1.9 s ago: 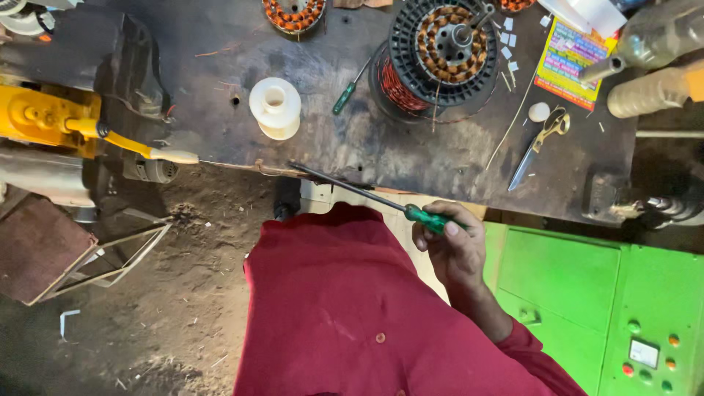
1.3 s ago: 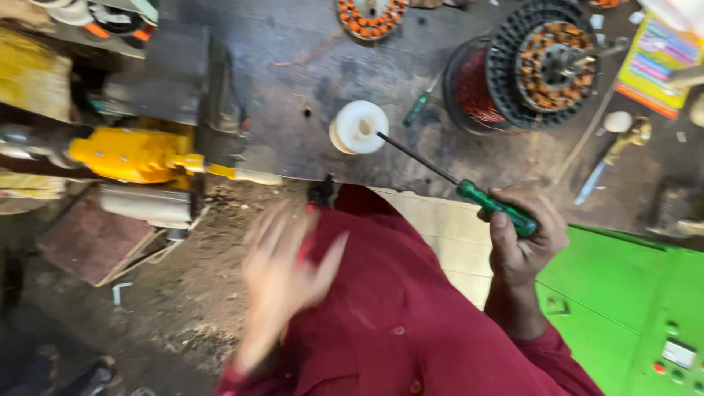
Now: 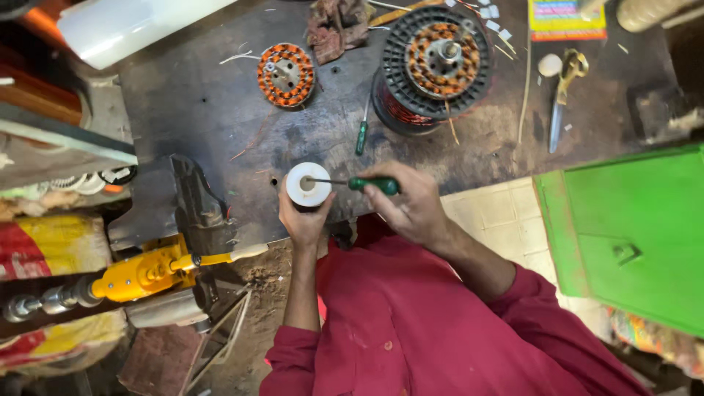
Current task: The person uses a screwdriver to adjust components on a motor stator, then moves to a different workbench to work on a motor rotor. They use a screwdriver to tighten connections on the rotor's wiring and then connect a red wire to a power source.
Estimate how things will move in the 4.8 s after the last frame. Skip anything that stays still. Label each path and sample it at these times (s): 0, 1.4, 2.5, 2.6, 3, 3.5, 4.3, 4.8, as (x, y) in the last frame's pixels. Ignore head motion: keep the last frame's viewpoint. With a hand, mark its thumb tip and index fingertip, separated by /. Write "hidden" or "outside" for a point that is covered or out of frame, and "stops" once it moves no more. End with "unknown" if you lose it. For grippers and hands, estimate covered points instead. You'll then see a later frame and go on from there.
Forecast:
long green-handled screwdriver: (350, 183) (546, 119) (560, 123) (552, 122) (521, 122) (519, 118) (519, 121) (519, 124)
copper-wound stator with shaft: (442, 59) (459, 60) (452, 58) stops
left hand: (333, 194)/(291, 175) (473, 36)/(487, 30) (474, 88)/(441, 67) (464, 114)/(435, 103) (440, 144)/(441, 143) stops
right hand: (372, 189)/(369, 177) (604, 108)/(585, 110) (622, 111)/(606, 117) (612, 109)/(596, 117) (578, 105)/(561, 111) (573, 103)/(558, 107) (569, 109)/(558, 109) (570, 112)/(559, 113)

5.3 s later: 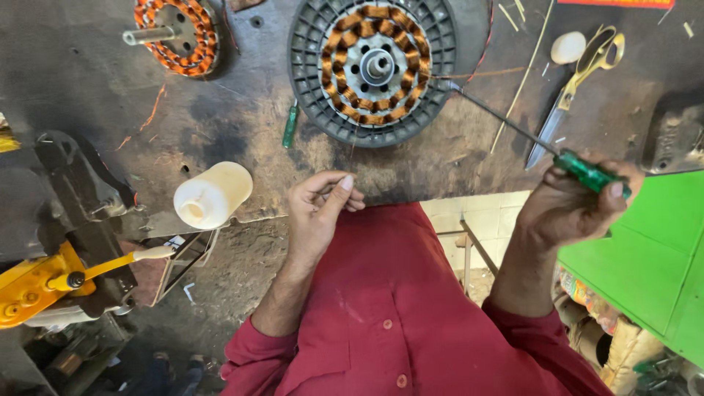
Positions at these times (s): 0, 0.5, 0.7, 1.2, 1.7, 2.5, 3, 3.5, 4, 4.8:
long green-handled screwdriver: (547, 148) (547, 142) (561, 143) (553, 152) (548, 144) (562, 150) (606, 157) (630, 193) (542, 164) (464, 158)
left hand: (349, 182)/(356, 179) (348, 181)/(355, 178) (348, 181)/(355, 178) (350, 182)/(356, 179) (352, 181)/(357, 178) (352, 182)/(356, 174) (406, 70)/(374, 42) (398, 66)/(395, 38) (347, 117)/(315, 68) (348, 214)/(362, 214)
right hand: (613, 187)/(611, 178) (608, 182)/(603, 171) (623, 187)/(620, 178) (614, 188)/(608, 176) (612, 185)/(608, 174) (630, 190)/(622, 181) (681, 205)/(672, 192) outside/(691, 215) (623, 182)/(601, 178) (530, 165)/(520, 154)

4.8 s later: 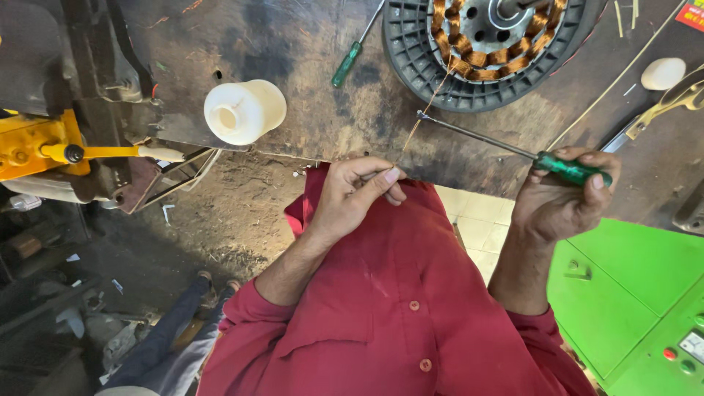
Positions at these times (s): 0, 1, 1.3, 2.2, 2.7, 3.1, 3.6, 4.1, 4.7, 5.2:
long green-handled screwdriver: (524, 153) (519, 156) (521, 152) (640, 192) (597, 277) (608, 345) (509, 209) (381, 233) (345, 264) (337, 276)
dirty cloth rag: outside outside outside outside outside outside (324, 194) (331, 248) (293, 283) (287, 302)
left hand: (393, 172)/(404, 178) (392, 172)/(402, 177) (394, 171)/(403, 177) (336, 175)/(335, 161) outside outside (312, 207)/(315, 196) (334, 251)/(325, 247) (295, 287)/(293, 290) (291, 309)/(281, 315)
right hand: (595, 180)/(587, 166) (587, 179)/(582, 164) (592, 172)/(583, 159) outside (640, 351)/(626, 331) outside/(614, 385) (590, 244)/(578, 221) (402, 251)/(397, 250) (362, 275)/(372, 281) (354, 293)/(358, 285)

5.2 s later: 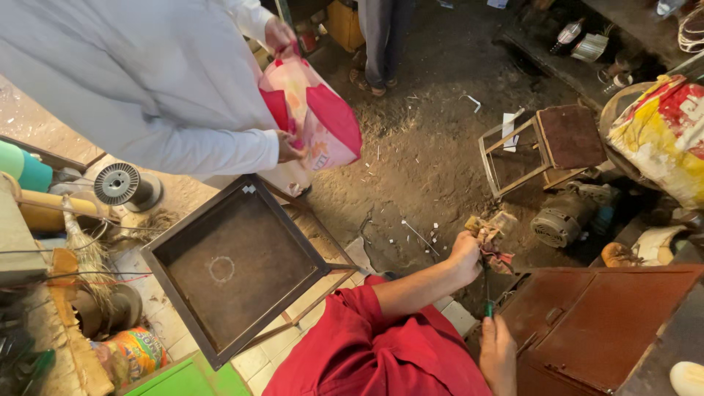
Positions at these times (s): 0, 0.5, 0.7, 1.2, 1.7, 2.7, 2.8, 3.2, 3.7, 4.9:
long green-handled screwdriver: (487, 299) (485, 289) (490, 317) (492, 300) (516, 365) outside stops
white plastic bottle: (689, 379) (689, 379) (689, 379) (689, 379) (689, 379) (689, 379) outside (700, 385) outside outside
dirty cloth rag: (491, 238) (476, 217) (441, 166) (495, 251) (534, 311) outside stops
left hand: (484, 236)/(494, 231) (466, 202)/(472, 201) (441, 169)/(450, 166) (495, 252)/(501, 258) (538, 299)/(542, 306) outside outside outside outside outside
right hand: (492, 321)/(485, 322) (486, 319)/(486, 317) (496, 332)/(481, 328) (483, 315)/(490, 315) (504, 386)/(492, 375) outside outside outside outside outside

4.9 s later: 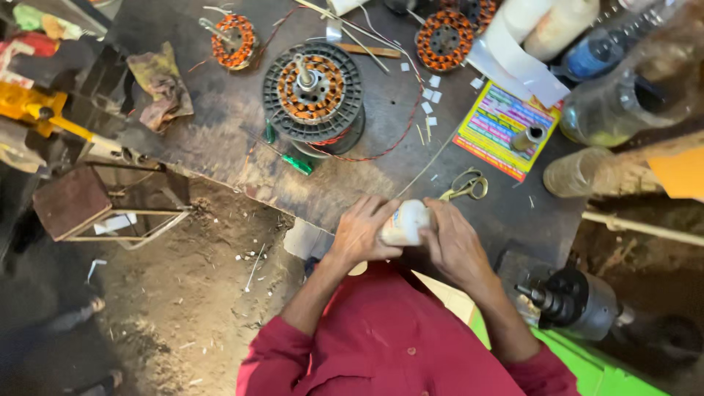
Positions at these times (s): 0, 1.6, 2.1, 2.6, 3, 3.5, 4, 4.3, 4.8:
left hand: (395, 245)/(397, 199) (174, 369)/(187, 368) unknown
right hand: (422, 225)/(431, 196) outside outside outside outside outside outside outside outside

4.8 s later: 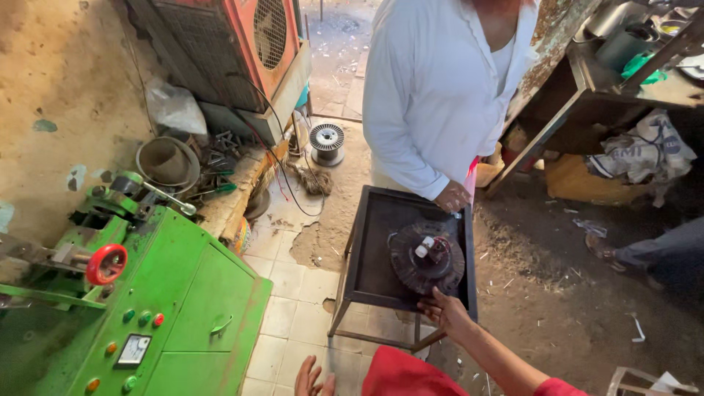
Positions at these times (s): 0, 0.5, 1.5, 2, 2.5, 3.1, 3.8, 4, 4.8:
slim dark-handled screwdriver: hidden hidden hidden hidden (330, 292) (441, 328) (434, 300) (436, 293) (444, 294)
left hand: (334, 363)/(309, 343) (257, 308)/(243, 292) unknown
right hand: (436, 286)/(425, 295) (339, 298)/(336, 303) (223, 199)/(220, 194) (256, 224)/(261, 225) (327, 295)/(323, 279) (437, 359)/(443, 337) (428, 324)/(432, 308) (437, 314)/(437, 297) (448, 313)/(446, 295)

